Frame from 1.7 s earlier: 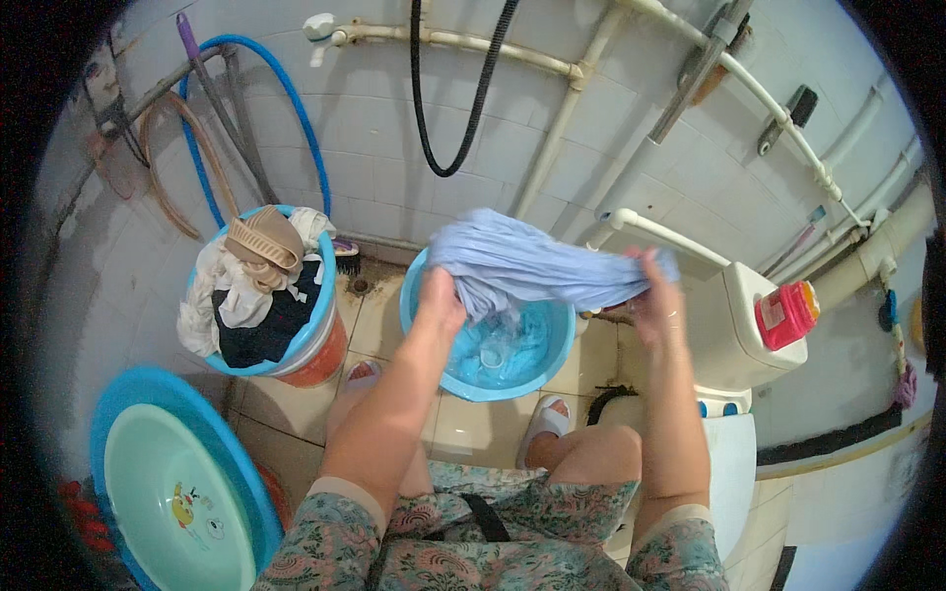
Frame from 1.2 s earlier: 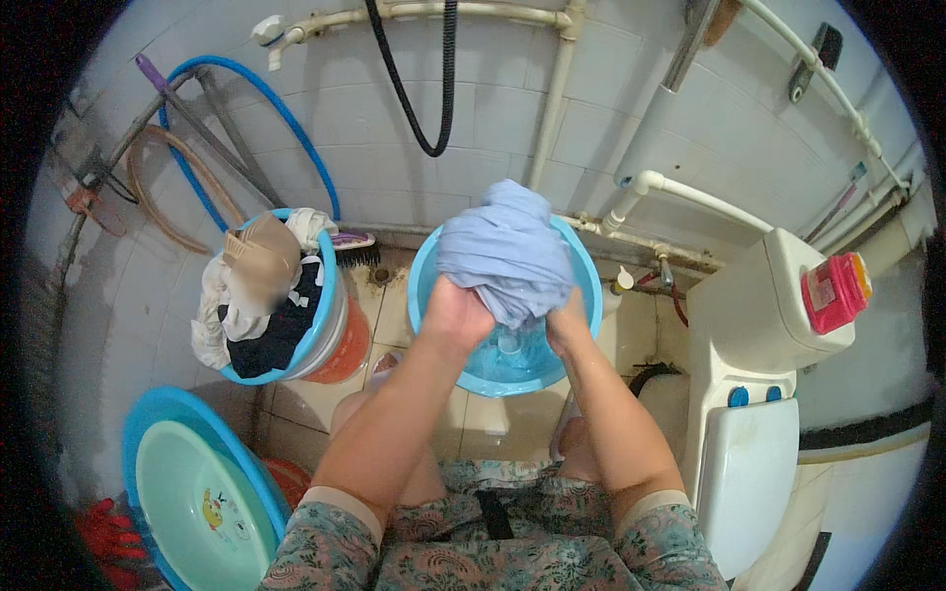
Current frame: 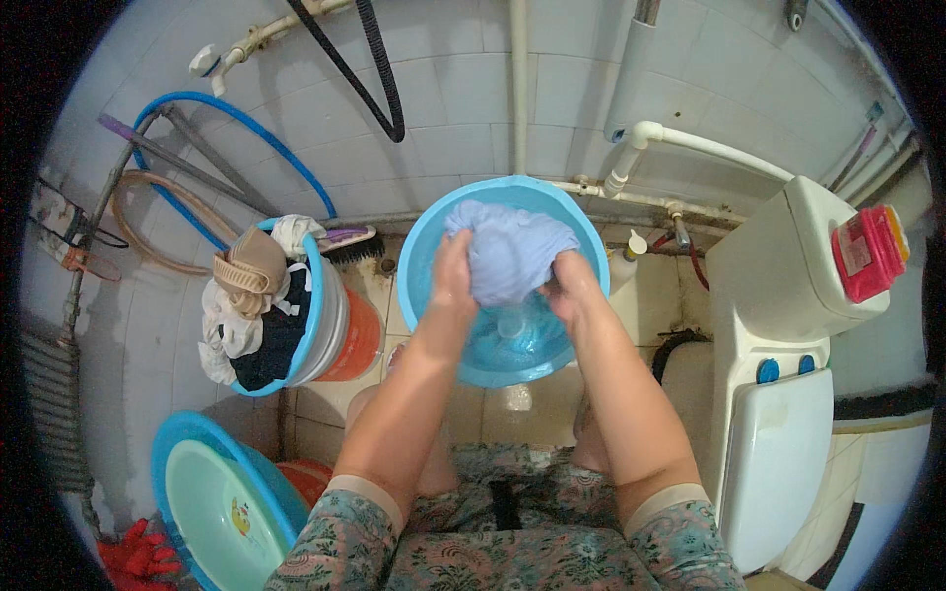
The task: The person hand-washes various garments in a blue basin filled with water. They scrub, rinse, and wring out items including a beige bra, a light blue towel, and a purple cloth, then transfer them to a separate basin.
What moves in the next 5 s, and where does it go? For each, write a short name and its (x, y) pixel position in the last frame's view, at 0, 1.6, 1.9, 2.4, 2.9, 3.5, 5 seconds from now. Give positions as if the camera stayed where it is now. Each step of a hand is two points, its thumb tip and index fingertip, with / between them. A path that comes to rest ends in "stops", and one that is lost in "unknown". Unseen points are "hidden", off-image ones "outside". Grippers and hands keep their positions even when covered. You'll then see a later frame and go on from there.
lavender shirt: (510, 251) (528, 294) (495, 284) (510, 297) (549, 295) (527, 252) (482, 274)
left hand: (466, 230)/(478, 223) (524, 304)/(529, 274) (418, 224)/(417, 216) (458, 259)/(414, 221) (468, 260)/(444, 224) (476, 274)/(463, 234) (382, 222)/(388, 209)
right hand: (540, 228)/(533, 219) (545, 251)/(530, 264) (559, 284)/(572, 254) (550, 302)/(527, 258) (523, 318)/(529, 309) (543, 203)/(542, 175) (614, 248)/(610, 231)

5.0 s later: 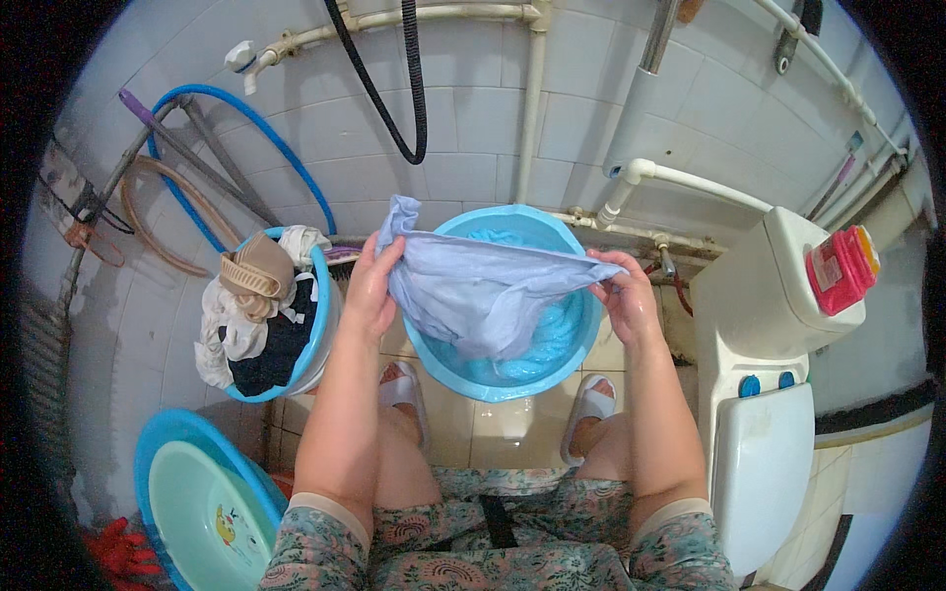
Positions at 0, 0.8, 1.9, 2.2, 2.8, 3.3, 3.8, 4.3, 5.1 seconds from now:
lavender shirt: (488, 293) (488, 325) (526, 284) (580, 195) (565, 300) (562, 302) (559, 189) (511, 314) (537, 311)
left hand: (397, 237)/(401, 226) (447, 303)/(429, 264) (417, 256)/(422, 254) (411, 258)/(414, 252) (434, 253)/(435, 240) (450, 264)/(453, 256) (436, 282)/(439, 275) (448, 284)/(451, 276) (445, 288)/(446, 282)
right hand: (608, 273)/(605, 257) (542, 319)/(545, 305) (576, 177)/(576, 182) outside/(639, 8) (510, 341)/(517, 309) (519, 316)/(532, 303) outside/(570, 7) (527, 247)/(534, 226) (514, 314)/(523, 291)

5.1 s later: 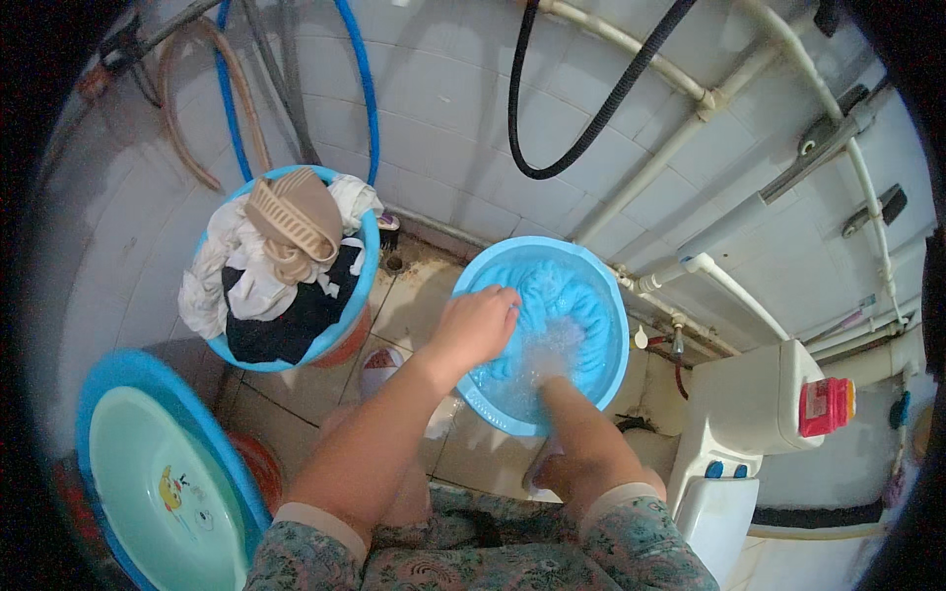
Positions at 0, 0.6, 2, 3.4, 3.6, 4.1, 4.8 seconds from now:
lavender shirt: (556, 347) (704, 295) (563, 347) (553, 344) (546, 337) (624, 338) (576, 306)
left hand: (514, 313)/(513, 305) (506, 316)/(506, 308) (501, 312)/(500, 300) (525, 346)/(527, 330) (519, 340)/(520, 325) (537, 366)/(537, 296) (530, 259)/(547, 251)
right hand: (533, 342)/(549, 324) (833, 142)/(817, 155) (571, 327)/(568, 326) (530, 341)/(541, 334) (520, 339)/(533, 337) (704, 257)/(676, 260) (671, 336)/(653, 331)

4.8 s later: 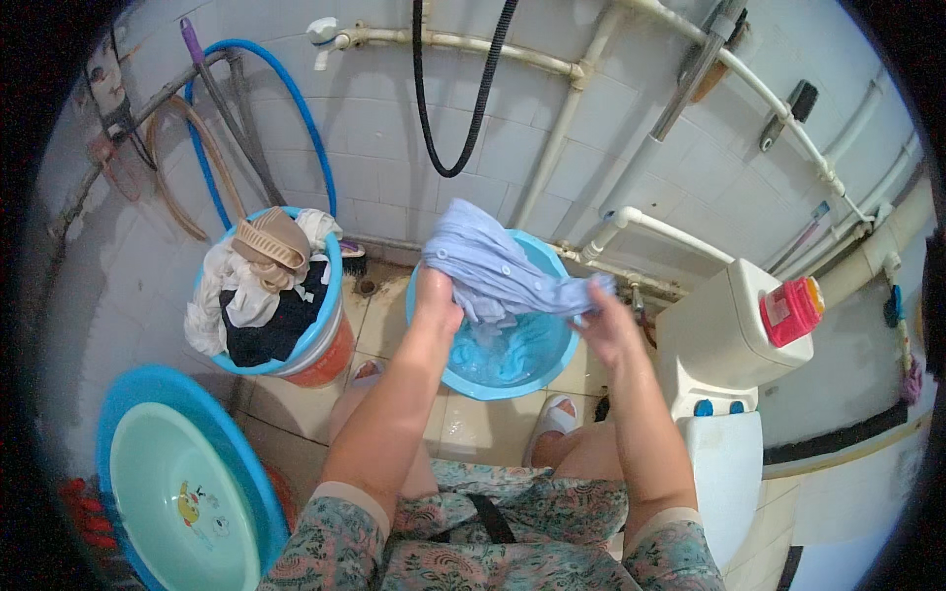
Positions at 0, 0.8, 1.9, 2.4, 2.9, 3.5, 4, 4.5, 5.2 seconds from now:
lavender shirt: (500, 272) (528, 296) (519, 318) (497, 323) (504, 318) (511, 308) (467, 276) (499, 289) (521, 306)
left hand: (449, 240)/(464, 232) (506, 265)/(489, 231) (533, 318)/(539, 305) (511, 348)/(494, 313) (525, 323)/(522, 300) (519, 320)/(500, 290) (445, 242)/(459, 248) (486, 289)/(494, 293) (528, 333)/(504, 288)
right hand: (596, 279)/(583, 282) (548, 282)/(534, 270) (558, 273)/(532, 263) (499, 288)/(517, 278) (542, 267)/(531, 250) (533, 265)/(531, 251) (473, 343)/(484, 302) (558, 268)/(543, 260) (550, 283)/(526, 280)

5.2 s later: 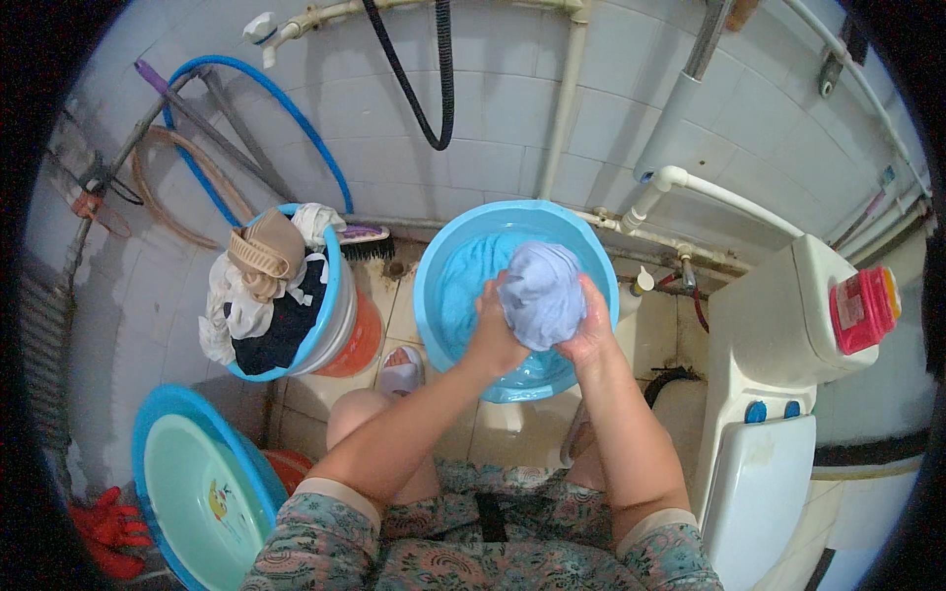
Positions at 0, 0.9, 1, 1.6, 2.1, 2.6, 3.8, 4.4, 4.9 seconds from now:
lavender shirt: (541, 295) (172, 377) (131, 464) (214, 525) stops
large blue basin: (213, 495) (213, 495) (213, 495) (232, 500) (225, 468) (206, 484) (220, 508) stops
mint green basin: (207, 505) (207, 505) (207, 505) (216, 507) (200, 484) (182, 501) (196, 507) stops
blue basin of clothes: (275, 291) (275, 291) (275, 291) (275, 291) (275, 291) (275, 291) (275, 291) (281, 302) (202, 248)
left hand: (550, 328)/(519, 274) (136, 419)/(86, 388) (109, 474)/(65, 449) outside outside/(261, 578) outside (178, 390)/(179, 380) (224, 315)/(220, 319) (134, 260)/(145, 260)
right hand: (575, 267)/(546, 263) (224, 409)/(230, 360) (191, 448)/(207, 391) (252, 456)/(241, 423) (281, 371)/(283, 343) (246, 417)/(250, 381) (343, 307)/(351, 296) (336, 283)/(339, 271) (243, 214)/(245, 199)

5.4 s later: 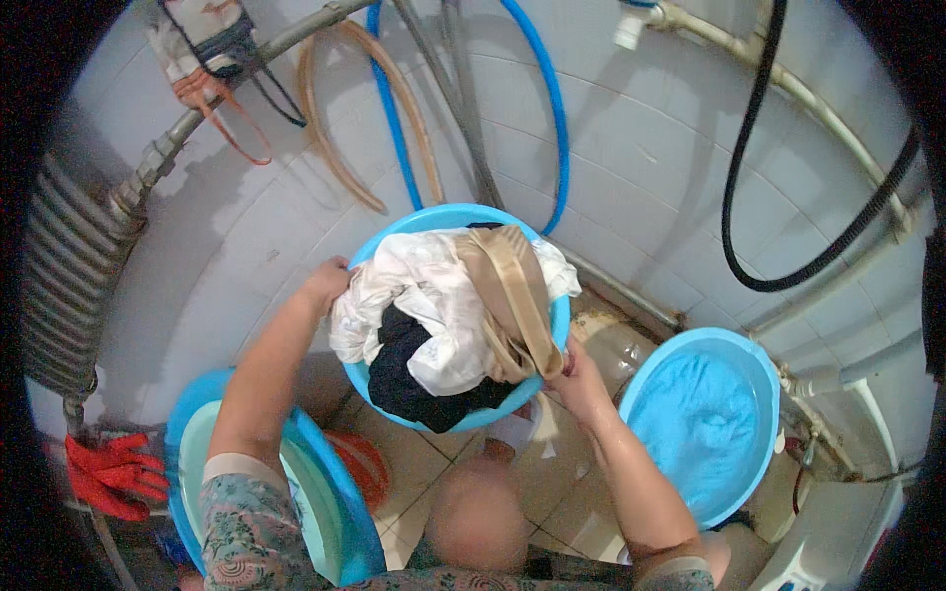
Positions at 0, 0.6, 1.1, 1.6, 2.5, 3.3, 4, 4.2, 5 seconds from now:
light blue faceted basin: (698, 428) (698, 428) (698, 428) (685, 416) (686, 410) (668, 423) (670, 414) (673, 410) (678, 415)
white garment: (436, 307) (465, 342) (449, 293) (440, 297) stops
left hand: (361, 271)/(356, 269) (478, 325)/(476, 283) (462, 273)/(447, 248) (638, 395)/(624, 339) (586, 331)/(591, 308) (585, 351)/(591, 332) (618, 341)/(617, 328) (617, 341)/(617, 324) (643, 446)/(658, 414)
right hand: (538, 366)/(548, 330) (544, 362)/(548, 341) (563, 389)/(572, 356) (742, 457)/(758, 445) (778, 443)/(772, 426) (760, 445)/(750, 448) (725, 465)/(721, 468) (729, 465)/(726, 470) (706, 480)/(717, 456)

